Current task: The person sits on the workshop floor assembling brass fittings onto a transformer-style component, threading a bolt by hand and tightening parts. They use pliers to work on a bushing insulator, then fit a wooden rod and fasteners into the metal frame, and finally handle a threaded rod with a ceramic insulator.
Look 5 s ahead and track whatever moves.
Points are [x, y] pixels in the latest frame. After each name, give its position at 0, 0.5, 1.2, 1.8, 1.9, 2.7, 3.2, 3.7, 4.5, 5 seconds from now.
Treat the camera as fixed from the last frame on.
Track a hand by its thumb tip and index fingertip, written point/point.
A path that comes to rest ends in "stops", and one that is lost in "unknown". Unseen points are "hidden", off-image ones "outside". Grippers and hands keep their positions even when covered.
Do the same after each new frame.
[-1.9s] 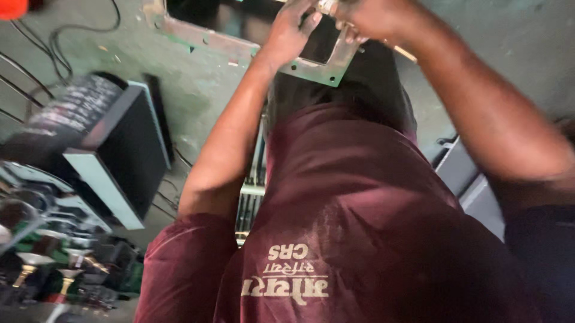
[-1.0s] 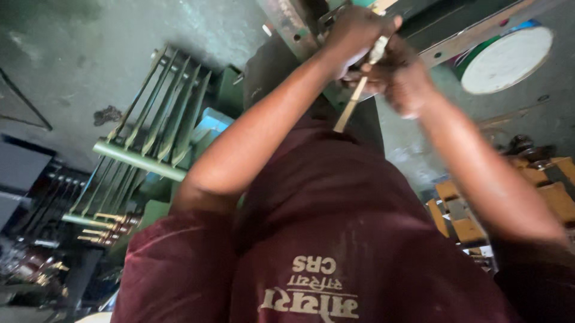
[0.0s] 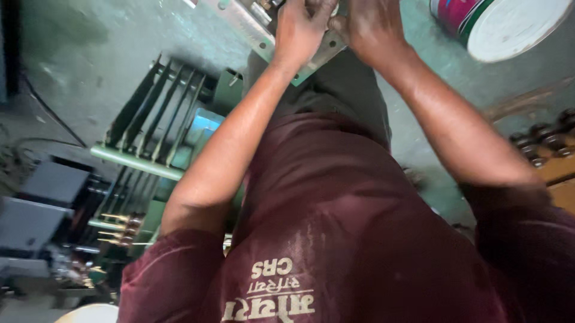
brass threaded rod with white-wrapped joint and insulated lead: [313, 5] [281, 21] [236, 24] [227, 11] [219, 6] [233, 40] [228, 55] [220, 55] [217, 43] [229, 48]
left hand: [327, 1]/[322, 7] [275, 10]/[279, 7] [236, 5]/[244, 2] [229, 19]/[222, 1] [213, 20]/[206, 6] outside [282, 13]/[275, 14] [270, 13]/[265, 8] [274, 7]/outside [296, 14]/outside
right hand: [334, 26]/[349, 4] [314, 36]/[314, 32] [268, 16]/[272, 5] [274, 32]/[275, 29] [275, 31]/[277, 30] [290, 23]/[287, 12] [297, 29]/[292, 18] [289, 34]/[287, 24] [272, 46]/[273, 34] [266, 43]/[272, 24]

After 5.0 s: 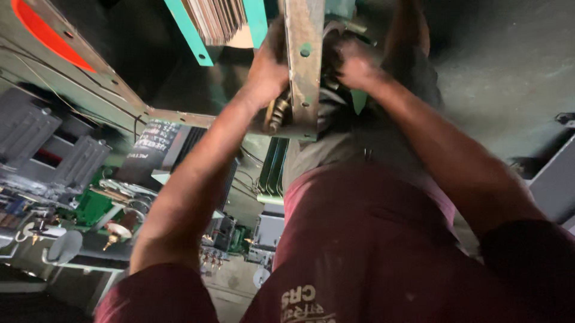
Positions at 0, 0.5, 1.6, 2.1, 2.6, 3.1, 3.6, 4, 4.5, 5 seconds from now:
brass threaded rod with white-wrapped joint and insulated lead: [279, 113] [271, 100] [284, 90] [292, 85] [307, 73] [319, 60] [329, 51] [342, 51] [338, 51] [337, 54]
left hand: [309, 48]/[290, 14] [287, 17]/[262, 9] [264, 116]/[261, 108] [281, 110]/[277, 97] [296, 86]/[286, 54] [313, 62]/[300, 37] [316, 53]/[317, 49] [330, 55]/[328, 44] [338, 51]/[333, 44] [340, 42]/[328, 40]
right hand: [322, 73]/[320, 51] [329, 60]/[326, 38] [337, 43]/[335, 43] [353, 35]/[348, 34] [375, 25]/[370, 26] [395, 50]/[391, 47] [397, 18]/[398, 15] [395, 37]/[398, 18] [354, 58]/[350, 32] [353, 59]/[348, 44]

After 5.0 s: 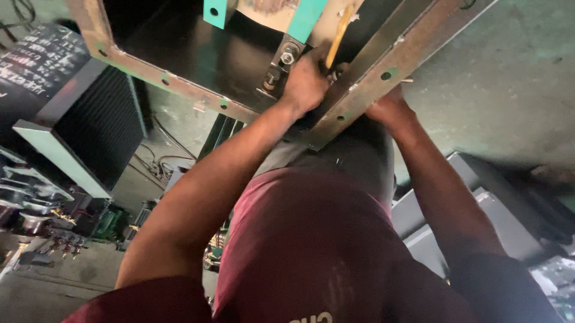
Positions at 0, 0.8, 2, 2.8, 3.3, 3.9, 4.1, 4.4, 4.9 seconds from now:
brass threaded rod with white-wrapped joint and insulated lead: [334, 75] [333, 73] [331, 74] [417, 79] [423, 75] [427, 72] [438, 77] [417, 103] [405, 116]
left hand: [343, 67]/[329, 59] [334, 65]/[326, 46] [325, 49]/[332, 45] [327, 54]/[330, 41] [327, 63]/[335, 46] [317, 73]/[322, 50] [322, 74]/[326, 56] [326, 69]/[333, 52] [327, 70]/[335, 54]
right hand: [347, 87]/[346, 70] [345, 93]/[354, 79] [367, 99]/[366, 85] [353, 95]/[352, 79] [363, 87]/[364, 72] [369, 91]/[364, 73] [380, 93]/[380, 83] [380, 111]/[384, 109] [368, 114]/[375, 109]

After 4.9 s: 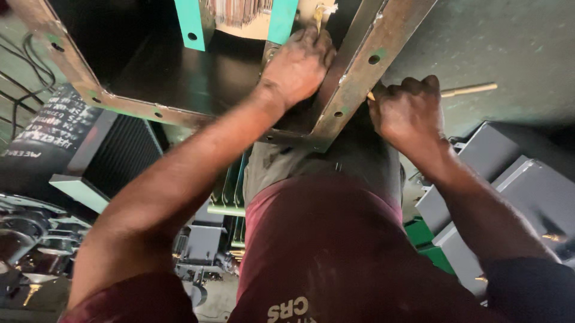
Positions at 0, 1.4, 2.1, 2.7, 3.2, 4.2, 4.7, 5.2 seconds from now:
brass threaded rod with white-wrapped joint and insulated lead: [413, 95] [390, 132] [410, 111] [416, 111] [408, 116] [402, 91] [396, 77] [399, 77]
left hand: [321, 66]/[326, 48] [291, 107]/[297, 101] [383, 63]/[391, 70] [393, 76]/[394, 70] [403, 88]/[404, 81] [388, 66]/[386, 57] [392, 67]/[376, 56] [360, 104]/[358, 100]
right hand: [373, 101]/[379, 94] [380, 124]/[374, 108] [404, 92]/[417, 93] [414, 98]/[421, 85] [412, 95]/[415, 90] [428, 88]/[435, 63] [497, 84]/[506, 73] [542, 11]/[534, 7]

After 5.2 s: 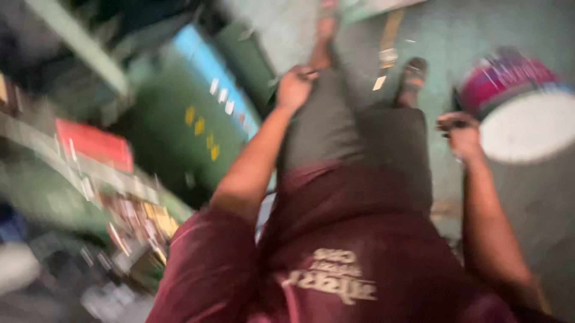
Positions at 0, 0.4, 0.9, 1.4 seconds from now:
left hand: [314, 72]/[314, 70] [341, 165]/[338, 163] [344, 160]/[342, 159] [360, 131]/[359, 128]
right hand: [441, 117]/[439, 112] [494, 130]/[485, 133] [434, 15]/outside outside

